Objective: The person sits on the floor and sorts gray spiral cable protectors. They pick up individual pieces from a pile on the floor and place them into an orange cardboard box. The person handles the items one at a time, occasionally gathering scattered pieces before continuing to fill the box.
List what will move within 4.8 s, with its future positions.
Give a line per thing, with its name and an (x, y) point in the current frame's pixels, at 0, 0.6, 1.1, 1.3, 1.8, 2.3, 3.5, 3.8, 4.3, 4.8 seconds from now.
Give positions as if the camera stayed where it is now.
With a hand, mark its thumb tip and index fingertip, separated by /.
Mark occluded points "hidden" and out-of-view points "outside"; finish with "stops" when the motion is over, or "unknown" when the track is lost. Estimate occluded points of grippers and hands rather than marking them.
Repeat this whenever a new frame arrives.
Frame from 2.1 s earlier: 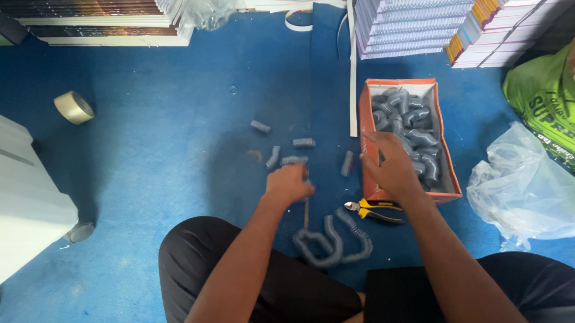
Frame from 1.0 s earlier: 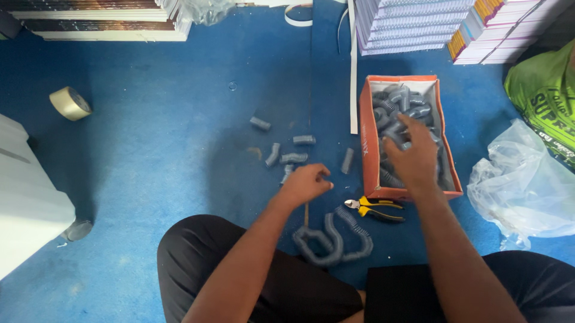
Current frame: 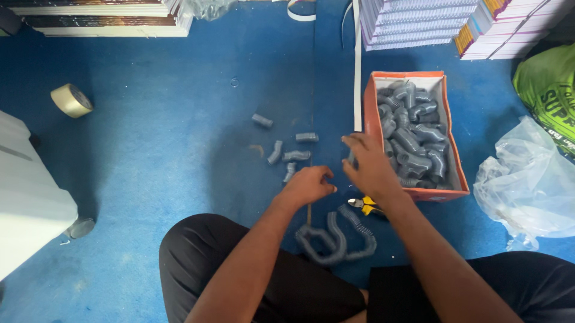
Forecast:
short gray spiral piece: (351, 158) (352, 145) (352, 134) (390, 110) (400, 120) (400, 120) (400, 120) (400, 120) hidden hidden
short gray spiral piece: (290, 171) (290, 171) (290, 171) (290, 171) (290, 171) hidden (333, 165) (337, 162) (403, 124) (421, 133)
left hand: (334, 190)/(329, 177) (334, 191)/(329, 177) (332, 192)/(327, 178) (330, 191)/(326, 178) (327, 189)/(323, 176) (314, 178)/(309, 174) (324, 164)/(323, 165) (329, 157)/(327, 160) (316, 148)/(319, 152) (296, 153)/(295, 150)
right hand: (346, 164)/(346, 139) (345, 187)/(342, 168) (348, 154)/(343, 142) (377, 133)/(379, 115) (394, 135)/(409, 106) (391, 140)/(408, 112) (350, 170)/(342, 137) (342, 172)/(337, 152) (395, 130)/(410, 122) (405, 131)/(421, 116)

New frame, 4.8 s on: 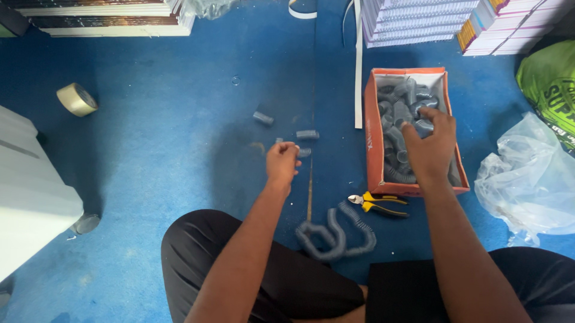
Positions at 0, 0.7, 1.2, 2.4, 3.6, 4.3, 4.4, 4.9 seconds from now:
short gray spiral piece: (278, 142) (278, 142) (278, 142) (278, 142) (280, 150) (334, 157) (338, 158) (431, 131)
short gray spiral piece: (303, 153) (301, 150) (327, 157) (429, 130) (439, 138) (439, 138) (439, 138) hidden
left hand: (297, 150)/(296, 147) (295, 168)/(291, 148) (322, 159)/(321, 161) (316, 151)/(316, 154) (285, 160)/(274, 153) (327, 152)/(326, 161) (328, 151)/(328, 161) (312, 143)/(318, 149)
right hand: (405, 127)/(421, 111) (381, 138)/(386, 120) (353, 155)/(356, 129) (419, 126)/(431, 116) (392, 136)/(398, 119) (342, 171)/(341, 138) (339, 169)/(339, 147) (408, 123)/(427, 122)

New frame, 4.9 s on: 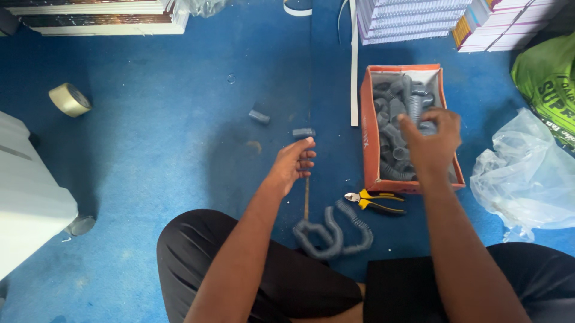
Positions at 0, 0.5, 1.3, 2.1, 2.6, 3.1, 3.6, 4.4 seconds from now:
short gray spiral piece: (303, 133) (303, 133) (303, 133) (327, 140) (368, 128) (433, 117) (428, 123) hidden
left hand: (308, 140)/(314, 146) (310, 140)/(315, 147) (291, 150)/(293, 121) (322, 141)/(318, 133) (335, 133)/(336, 129) (328, 135)/(328, 133) (314, 135)/(313, 131) (289, 132)/(263, 116)
right hand: (404, 120)/(423, 118) (411, 115)/(428, 112) (361, 138)/(371, 126) (340, 149)/(347, 122) (359, 134)/(367, 115) (415, 112)/(441, 92) (414, 115)/(432, 93) (405, 119)/(418, 97)

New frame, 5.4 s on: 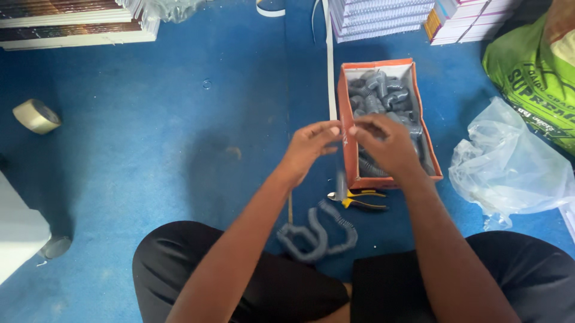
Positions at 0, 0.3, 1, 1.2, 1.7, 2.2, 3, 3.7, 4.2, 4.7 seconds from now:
orange cardboard box: (387, 123) (387, 123) (387, 123) (387, 123) (387, 123) (386, 122) (360, 121) (325, 142) (324, 152) (323, 151)
short gray spiral piece: (341, 184) (345, 181) (336, 150) (353, 134) (402, 109) hidden hidden hidden hidden hidden
left hand: (334, 129)/(342, 125) (340, 177)/(332, 160) (328, 150)/(329, 142) (336, 135)/(340, 130) (341, 143)/(349, 132) (342, 130)/(353, 111) (326, 137)/(328, 134) (325, 177)/(318, 167) (335, 187)/(332, 173) (351, 242)/(327, 202)
right hand: (354, 132)/(355, 124) (352, 137)/(352, 133) (339, 146)/(344, 129) (342, 136)/(342, 127) (394, 113)/(399, 107) (413, 158)/(427, 153) (417, 139)/(433, 124) (385, 146)/(392, 117) (382, 147)/(388, 116) (377, 151)/(387, 119)

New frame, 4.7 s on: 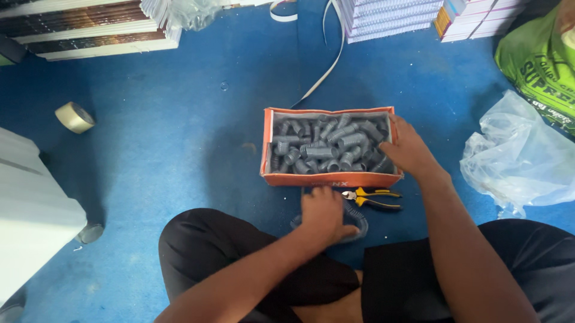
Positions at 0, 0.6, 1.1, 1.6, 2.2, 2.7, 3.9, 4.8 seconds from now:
long gray spiral coil: (334, 223) (318, 209) (300, 170) (285, 162) (298, 173) (301, 173) (296, 178) (295, 180)
left hand: (356, 233)/(334, 195) (342, 196)/(340, 196) (294, 132)/(307, 146) (290, 122)/(289, 141) (315, 147)/(316, 152) (323, 162)/(320, 146) (319, 154)/(323, 150) (320, 159)/(324, 159)
right hand: (383, 146)/(393, 114) (379, 136)/(388, 107) (317, 168)/(312, 141) (333, 147)/(339, 128) (336, 156)/(339, 122) (333, 151)/(333, 146) (336, 152)/(331, 150) (321, 167)/(315, 149)

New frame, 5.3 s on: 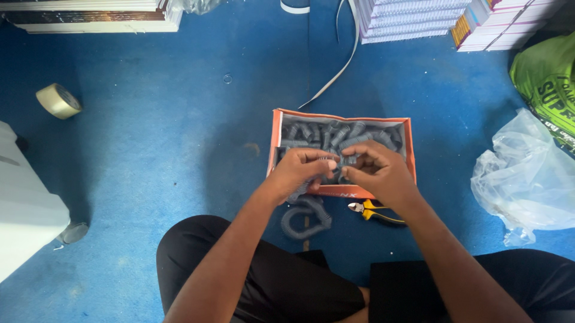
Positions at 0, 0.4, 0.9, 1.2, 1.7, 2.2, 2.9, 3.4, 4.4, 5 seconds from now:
right hand: (344, 173)/(346, 155) (339, 180)/(336, 158) (340, 178)/(336, 161) (344, 174)/(345, 155) (337, 184)/(332, 156) (342, 177)/(338, 158) stops

